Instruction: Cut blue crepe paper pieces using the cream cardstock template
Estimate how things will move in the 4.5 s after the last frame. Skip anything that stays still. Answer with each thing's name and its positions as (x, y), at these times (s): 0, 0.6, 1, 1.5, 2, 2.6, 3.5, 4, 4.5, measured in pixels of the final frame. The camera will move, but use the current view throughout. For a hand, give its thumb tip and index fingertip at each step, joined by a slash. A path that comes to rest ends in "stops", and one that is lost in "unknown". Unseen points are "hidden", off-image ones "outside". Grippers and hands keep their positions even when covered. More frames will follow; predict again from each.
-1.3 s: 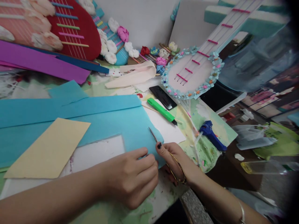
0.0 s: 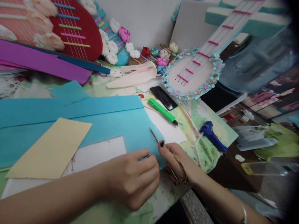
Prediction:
gold-handled scissors: (169, 158) (165, 156) (165, 156) (165, 157) (185, 168) (187, 195) (180, 133) (186, 136) (186, 136)
small blue crepe paper piece: (142, 141) (141, 142) (141, 142) (141, 143) (143, 144) (144, 147) (131, 115) (132, 116) (134, 118)
left hand: (158, 181)/(155, 178) (158, 184)/(154, 182) (157, 185)/(152, 184) (158, 184)/(151, 183) (157, 175)/(156, 172) (157, 185)/(157, 176) (132, 102)/(130, 103) (136, 103)/(134, 105) (136, 102)/(134, 103)
right hand: (158, 142)/(164, 166) (153, 140)/(161, 162) (149, 142)/(161, 160) (152, 141)/(163, 163) (178, 153)/(173, 175) (172, 193)/(179, 213) (175, 131)/(168, 129) (154, 131)/(151, 122) (154, 128)/(156, 120)

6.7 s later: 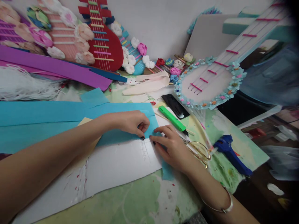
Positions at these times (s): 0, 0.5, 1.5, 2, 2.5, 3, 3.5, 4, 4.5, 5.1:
green utility knife: (173, 120) (173, 120) (165, 123) (170, 118) (169, 128) (163, 133) (183, 130) (192, 146) (190, 144) (181, 136)
small blue crepe paper piece: (145, 128) (145, 128) (138, 135) stops
left hand: (143, 137)/(141, 136) (135, 139)/(135, 134) (153, 123)/(156, 119) (160, 122)/(158, 123) (168, 141)/(167, 134) (166, 126)/(156, 128) (150, 104)/(138, 113) (150, 126)/(140, 124) (150, 130)/(139, 125) (150, 128)/(140, 124)
right hand: (157, 141)/(148, 140) (152, 144)/(147, 139) (173, 125)/(172, 122) (175, 125)/(169, 127) (171, 128)/(166, 121) (167, 130)/(158, 128) (177, 132)/(180, 124) (201, 152)/(192, 143) (203, 148)/(191, 141) (198, 141)/(185, 135)

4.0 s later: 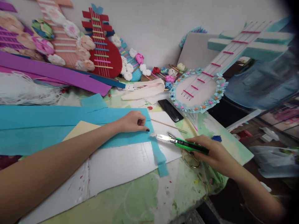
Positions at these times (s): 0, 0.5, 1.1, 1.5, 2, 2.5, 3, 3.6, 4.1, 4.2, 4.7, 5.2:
green utility knife: (186, 145) (184, 144) (177, 137) (173, 134) (171, 139) (172, 142) (173, 142) (173, 143) (173, 145) (173, 145) (175, 146) (177, 147)
left hand: (149, 129)/(139, 126) (149, 133)/(138, 128) (148, 130)/(139, 127) (148, 131)/(140, 128) stops
right hand: (194, 150)/(186, 143) (196, 147)/(185, 141) (192, 141)/(180, 136) (186, 137)/(174, 132) (183, 141)/(170, 136) (185, 145)/(173, 139) (187, 146)/(174, 140) (187, 147)/(174, 141) (188, 150)/(175, 144) (188, 151)/(175, 145) (190, 152)/(177, 146) (193, 153)/(179, 146)

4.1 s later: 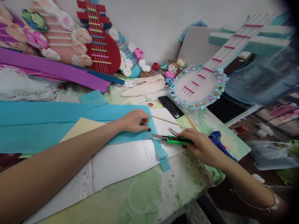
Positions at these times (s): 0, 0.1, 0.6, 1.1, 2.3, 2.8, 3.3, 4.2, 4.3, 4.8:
green utility knife: (175, 140) (175, 141) (177, 142) (178, 143) (174, 142) (168, 141) (169, 141) (164, 142) (166, 143) (161, 142)
right hand: (190, 145)/(177, 139) (190, 146)/(177, 140) (191, 147)/(179, 141) (194, 148)/(181, 141) (190, 147)/(176, 140) (183, 145)/(171, 139) (184, 146)/(172, 139) (181, 147)/(167, 140) (183, 147)/(170, 141) (178, 146)/(165, 140)

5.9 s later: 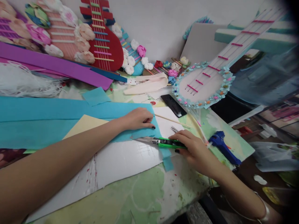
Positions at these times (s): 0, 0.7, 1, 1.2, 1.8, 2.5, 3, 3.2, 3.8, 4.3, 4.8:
gold-handled scissors: (175, 130) (175, 130) (175, 130) (175, 130) (193, 142) (161, 119) (160, 126) (159, 127) (170, 131) (165, 135) (164, 136)
green utility knife: (166, 143) (178, 145) (192, 124) (182, 119) (189, 124) stops
small blue crepe paper piece: (143, 133) (143, 133) (143, 133) (143, 133) (146, 128) (139, 132) (139, 145) (140, 145) (129, 137) stops
left hand: (154, 127)/(145, 124) (154, 124)/(146, 122) (153, 130)/(155, 122) (151, 137)/(156, 128) (154, 123)/(150, 120) (141, 120)/(132, 120) (147, 137)/(141, 134) (146, 141)/(143, 135) (136, 132)/(130, 131) (133, 130)/(130, 129) (134, 132)/(135, 129)
right hand: (183, 149)/(169, 142) (192, 152)/(180, 143) (198, 131)/(192, 125) (190, 125)/(184, 120) (194, 147)/(193, 141) (147, 127)/(152, 120) (147, 135)/(150, 129) (147, 138)/(150, 130) (159, 132)/(154, 142) (159, 144)/(157, 149) (157, 146)/(155, 149)

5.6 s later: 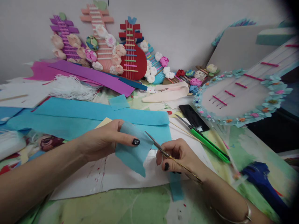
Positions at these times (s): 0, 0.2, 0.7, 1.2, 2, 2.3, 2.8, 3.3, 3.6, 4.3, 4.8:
right hand: (159, 170)/(161, 167) (158, 169)/(160, 167) (156, 169)/(160, 166) (153, 174)/(161, 167) (156, 170)/(161, 166) (157, 168)/(161, 166) (159, 168)/(162, 166) (157, 169)/(163, 166) stops

